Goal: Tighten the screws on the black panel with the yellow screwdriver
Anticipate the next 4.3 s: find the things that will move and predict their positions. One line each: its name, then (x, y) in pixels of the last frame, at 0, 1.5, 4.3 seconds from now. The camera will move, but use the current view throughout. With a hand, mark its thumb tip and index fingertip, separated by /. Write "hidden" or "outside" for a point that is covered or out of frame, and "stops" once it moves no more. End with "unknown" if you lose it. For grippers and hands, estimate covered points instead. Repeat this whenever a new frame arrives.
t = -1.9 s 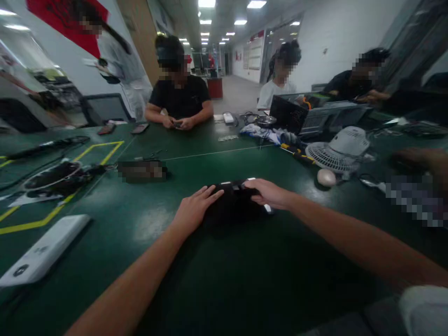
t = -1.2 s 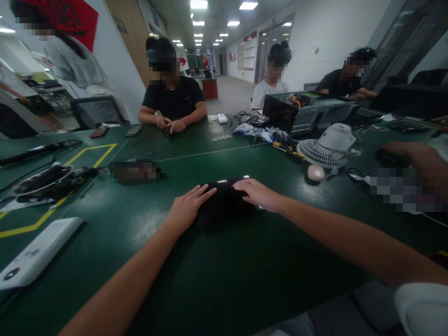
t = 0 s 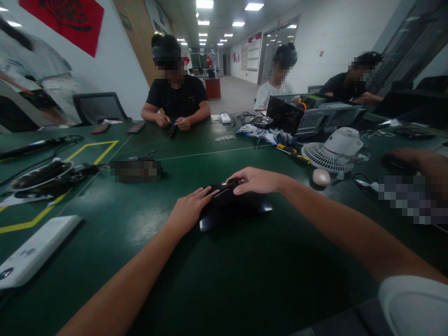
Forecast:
black rectangular panel: (234, 205) (234, 208) (209, 181)
left hand: (203, 203)/(218, 193) (203, 202)/(219, 192) (189, 179)/(189, 178)

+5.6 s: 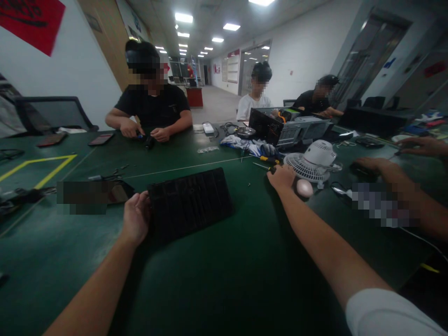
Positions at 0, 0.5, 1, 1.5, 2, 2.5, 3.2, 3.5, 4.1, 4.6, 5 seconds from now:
yellow and black screwdriver: (270, 168) (270, 168) (246, 177) (220, 220) (220, 223) (219, 222) (229, 237) (229, 238) (228, 238) (231, 236) (232, 228)
small silver screw: hidden hidden hidden hidden (210, 249) (187, 239) (189, 236) (190, 238) (190, 238) (193, 236) (195, 220)
left hand: (144, 191)/(157, 195) (140, 192)/(153, 195) (127, 190)/(129, 192) (216, 248)/(213, 241) (213, 249)/(215, 246) (192, 242)/(185, 241) (190, 239)/(184, 239) (193, 241)/(188, 240) (191, 241)/(187, 239) (194, 238)/(192, 237) (197, 219)/(195, 216)
right hand: (270, 171)/(276, 167) (266, 171)/(266, 173) (247, 185)/(247, 184) (214, 243)/(220, 240) (207, 250)/(219, 241) (224, 235)/(224, 231) (239, 244)/(232, 236) (238, 245)/(232, 237) (237, 243)/(230, 235) (238, 241)/(232, 233) (237, 239)/(232, 231)

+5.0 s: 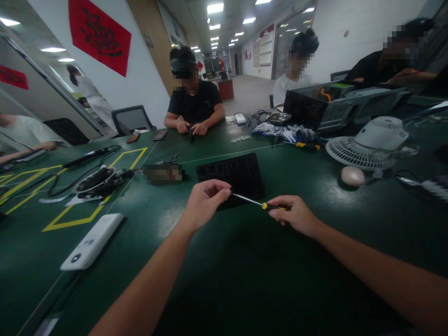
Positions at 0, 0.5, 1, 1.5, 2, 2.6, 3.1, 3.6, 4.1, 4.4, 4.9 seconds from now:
yellow and black screwdriver: (262, 204) (266, 200) (277, 181) (280, 169) (282, 171) (282, 171) (282, 171) (282, 171) (281, 170) (286, 163) (282, 148)
small silver screw: (231, 193) (243, 206) (241, 207) (238, 207) (236, 207) (229, 166) (226, 172) (230, 168) stops
left hand: (233, 192)/(231, 190) (232, 209)/(232, 204) (238, 214)/(245, 215) (231, 213)/(227, 208) (240, 203)/(230, 202) (204, 182)/(192, 176) (213, 185)/(212, 182) (213, 186)/(213, 183) (209, 180)/(202, 174) (214, 177)/(210, 172) (223, 179)/(216, 174)
right hand: (267, 215)/(263, 209) (269, 210)/(267, 204) (281, 191)/(280, 185) (284, 171)/(282, 170) (236, 212)/(230, 210) (231, 170)/(229, 168) (231, 175)/(227, 175) (245, 161)/(241, 159) (289, 175)/(288, 172) (292, 170)/(290, 168) (288, 155)/(290, 152)

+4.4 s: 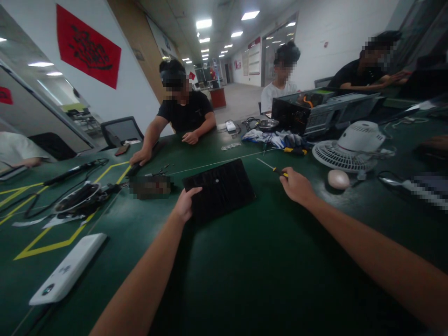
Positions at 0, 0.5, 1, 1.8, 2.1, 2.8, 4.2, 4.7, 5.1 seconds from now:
yellow and black screwdriver: (276, 170) (268, 157) (250, 161) (241, 169) (241, 169) (242, 166) (241, 169) (241, 169) (240, 173)
left hand: (204, 188)/(200, 183) (212, 190)/(207, 184) stops
right hand: (282, 177)/(281, 174) (275, 162)/(277, 159) (266, 160)/(258, 159) (253, 167)/(247, 168) (253, 166)/(247, 167) (255, 165)/(248, 165) (253, 167)/(246, 167) (251, 169)/(246, 166) (248, 169)/(245, 165)

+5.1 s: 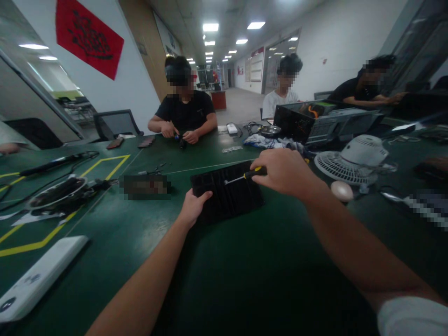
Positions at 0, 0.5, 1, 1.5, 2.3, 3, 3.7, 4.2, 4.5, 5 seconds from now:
yellow and black screwdriver: (246, 175) (253, 170) (248, 172) (247, 171) (246, 173) (248, 172) (255, 171) (246, 169) stops
right hand: (254, 172)/(251, 168) (264, 170)/(256, 167) (259, 171)/(251, 169) (258, 171)/(252, 169) (257, 171)/(250, 170) (255, 172)/(256, 169) (263, 165)/(263, 166) (257, 167)/(249, 168) (254, 168)/(246, 171) (254, 171)/(247, 174)

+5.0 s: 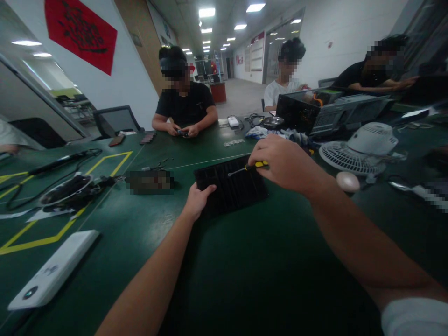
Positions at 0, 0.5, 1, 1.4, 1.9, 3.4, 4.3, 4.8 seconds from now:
yellow and black screwdriver: (248, 167) (248, 168) (252, 175) (257, 167) (252, 165) (252, 169) (255, 166) (251, 167)
right hand: (258, 166)/(250, 170) (258, 167)/(251, 169) (257, 169)/(259, 174) (272, 169)/(266, 162) (265, 165)/(256, 160) (261, 166)/(268, 171) (270, 167)/(262, 162) (267, 166)/(256, 163)

